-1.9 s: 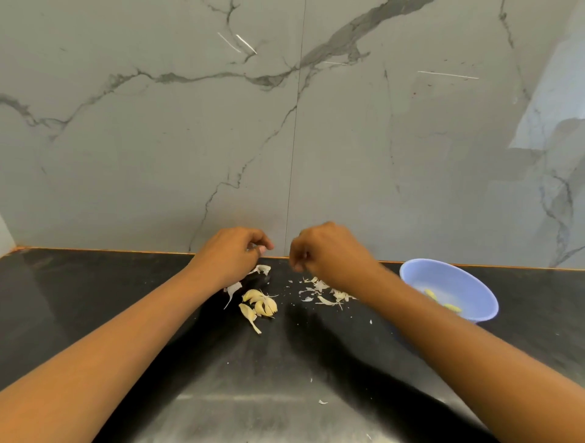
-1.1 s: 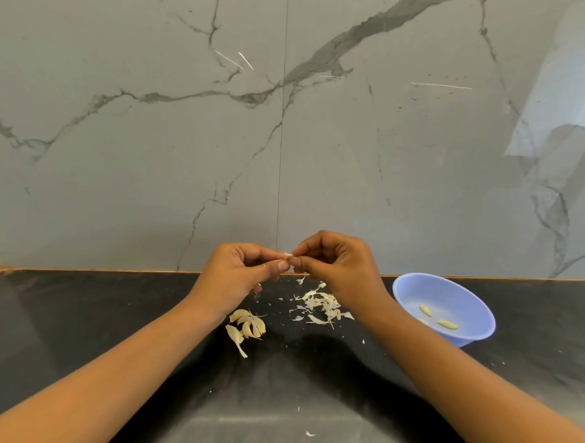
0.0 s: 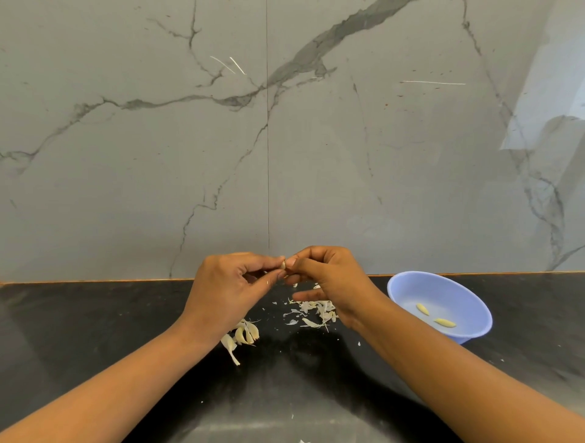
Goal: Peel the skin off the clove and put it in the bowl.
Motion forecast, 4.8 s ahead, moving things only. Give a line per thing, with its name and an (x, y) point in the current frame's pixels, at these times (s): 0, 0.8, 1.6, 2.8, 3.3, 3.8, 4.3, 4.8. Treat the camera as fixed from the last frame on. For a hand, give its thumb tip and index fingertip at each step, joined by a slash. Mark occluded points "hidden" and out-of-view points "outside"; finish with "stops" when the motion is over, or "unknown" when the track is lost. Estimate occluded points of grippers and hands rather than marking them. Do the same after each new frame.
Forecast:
small garlic clove: (283, 265) (276, 259) (286, 271) (274, 265) (282, 274) (286, 278) (287, 278) (305, 268)
left hand: (282, 277)/(284, 257) (275, 262)/(280, 262) (285, 275)/(290, 273) (272, 259)/(277, 265) (280, 268)/(283, 270) (283, 274)/(285, 275) (284, 273)/(285, 274) (289, 279)/(301, 275)
right hand: (284, 262)/(283, 266) (306, 266)/(307, 262) (288, 268)/(291, 268) (297, 281)/(300, 277) (310, 282)/(304, 277) (328, 264)/(307, 273) (300, 274)/(298, 270) (305, 266)/(305, 268)

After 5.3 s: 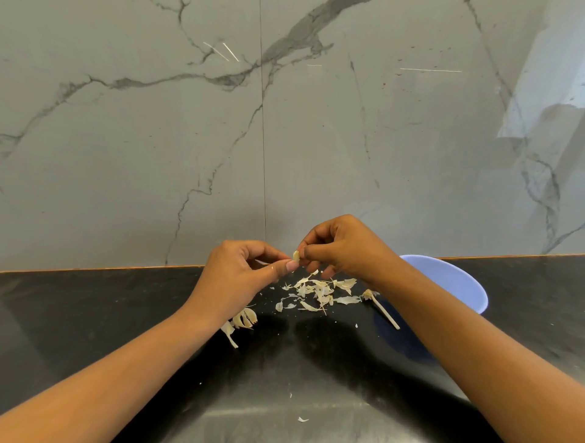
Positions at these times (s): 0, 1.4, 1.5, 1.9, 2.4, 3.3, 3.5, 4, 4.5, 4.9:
small garlic clove: (296, 257) (291, 260) (292, 261) (295, 263) (288, 262) (288, 261) (286, 262) (282, 261) (282, 258) (302, 240)
left hand: (297, 262)/(292, 261) (290, 261)/(287, 267) (292, 262)/(289, 269) (296, 262)/(291, 266) (289, 259)/(285, 266) (285, 255)/(285, 256) (286, 254)/(285, 257) (282, 259)/(280, 262) (279, 259)/(279, 267) (282, 269)/(288, 269)
right hand: (297, 253)/(295, 255) (289, 252)/(290, 255) (292, 253)/(292, 258) (292, 255)/(293, 264) (313, 258)/(298, 256) (289, 256)/(289, 258) (285, 254)/(285, 256) (280, 263)/(283, 250) (282, 255)/(277, 246) (303, 238)/(300, 233)

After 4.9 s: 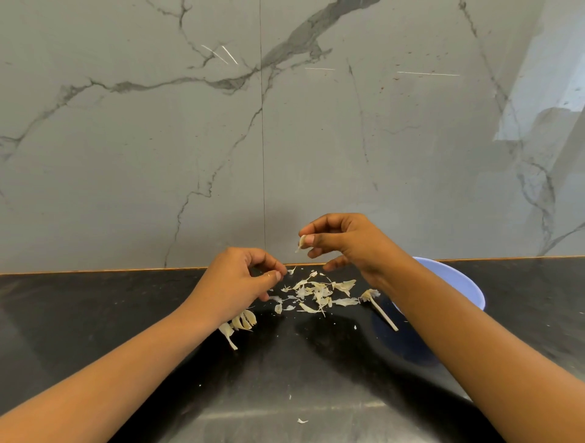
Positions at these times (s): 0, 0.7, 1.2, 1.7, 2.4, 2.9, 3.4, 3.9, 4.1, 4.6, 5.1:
small garlic clove: (302, 242) (289, 260) (293, 264) (292, 263) (306, 259) (296, 263) (290, 261) (286, 260) stops
left hand: (282, 271)/(287, 271) (291, 261)/(290, 261) (290, 267)/(290, 267) (288, 266)/(289, 268) (297, 277)/(274, 286) (293, 266)/(291, 265) (285, 261)/(285, 262) (288, 260)/(287, 266) (287, 259)/(287, 263) (285, 263)/(286, 265) (284, 257)/(283, 262)
right hand: (302, 240)/(299, 235) (290, 255)/(290, 258) (293, 260)/(291, 267) (293, 258)/(293, 260) (307, 256)/(307, 259) (297, 260)/(297, 260) (300, 251)/(295, 259) (289, 259)/(289, 260) stops

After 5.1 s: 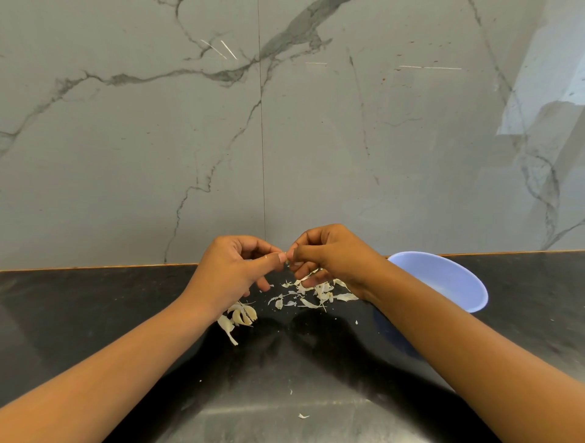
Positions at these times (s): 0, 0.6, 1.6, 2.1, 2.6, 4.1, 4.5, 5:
small garlic clove: (286, 258) (279, 248) (282, 247) (282, 251) (282, 252) (298, 250) (369, 236) hidden
left hand: (284, 252)/(283, 257) (278, 244)/(280, 247) (279, 251)/(283, 246) (281, 252)/(282, 252) (280, 253)/(282, 253) (276, 260)/(287, 246) (286, 257)/(288, 258) (283, 261)/(280, 262)
right hand: (287, 254)/(286, 258) (278, 256)/(281, 258) (289, 247)/(291, 252) (282, 248)/(284, 249) (307, 247)/(297, 248) (300, 252)/(294, 246) (372, 238)/(370, 233) (403, 227)/(395, 235)

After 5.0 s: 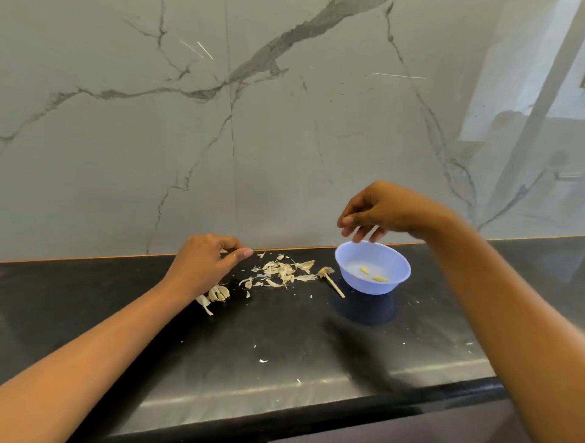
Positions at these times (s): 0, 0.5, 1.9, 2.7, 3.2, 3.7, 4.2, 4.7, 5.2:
garlic clove with a long thin tip: hidden (215, 262) (237, 237) (242, 244) (242, 247) (243, 248) (245, 247) (245, 246) (248, 252)
left hand: (251, 248)/(249, 250) (224, 239)/(222, 243) (234, 240)/(238, 234) (240, 245)/(240, 242) (241, 248)/(241, 246) (240, 248)/(243, 248) (242, 249)/(244, 246) (242, 249)/(245, 242) (245, 251)/(240, 237)
right hand: (345, 219)/(340, 226) (257, 243)/(259, 240) (249, 246)/(247, 246) (248, 245)/(246, 248) (240, 246)/(247, 250) (251, 247)/(251, 252) (244, 247)/(245, 249) (247, 246)/(245, 251) (242, 246)/(241, 247)

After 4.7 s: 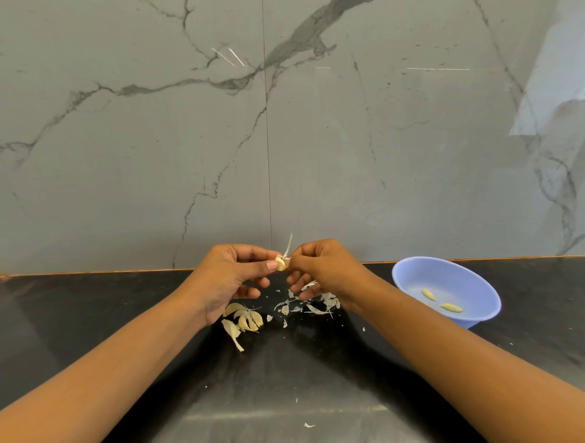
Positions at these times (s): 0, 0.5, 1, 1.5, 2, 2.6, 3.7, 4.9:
left hand: (279, 267)/(282, 259) (282, 270)/(276, 253) (275, 258)/(278, 262) (272, 262)/(275, 268) (270, 265)/(272, 268) (272, 264)/(271, 263) (276, 255)/(276, 253) (280, 261)/(280, 256)
right hand: (284, 263)/(282, 270) (279, 264)/(278, 265) (284, 253)/(284, 251) (280, 259)/(282, 256) (280, 260)/(280, 258) (280, 264)/(282, 259) (275, 256)/(281, 256) (282, 254)/(285, 260)

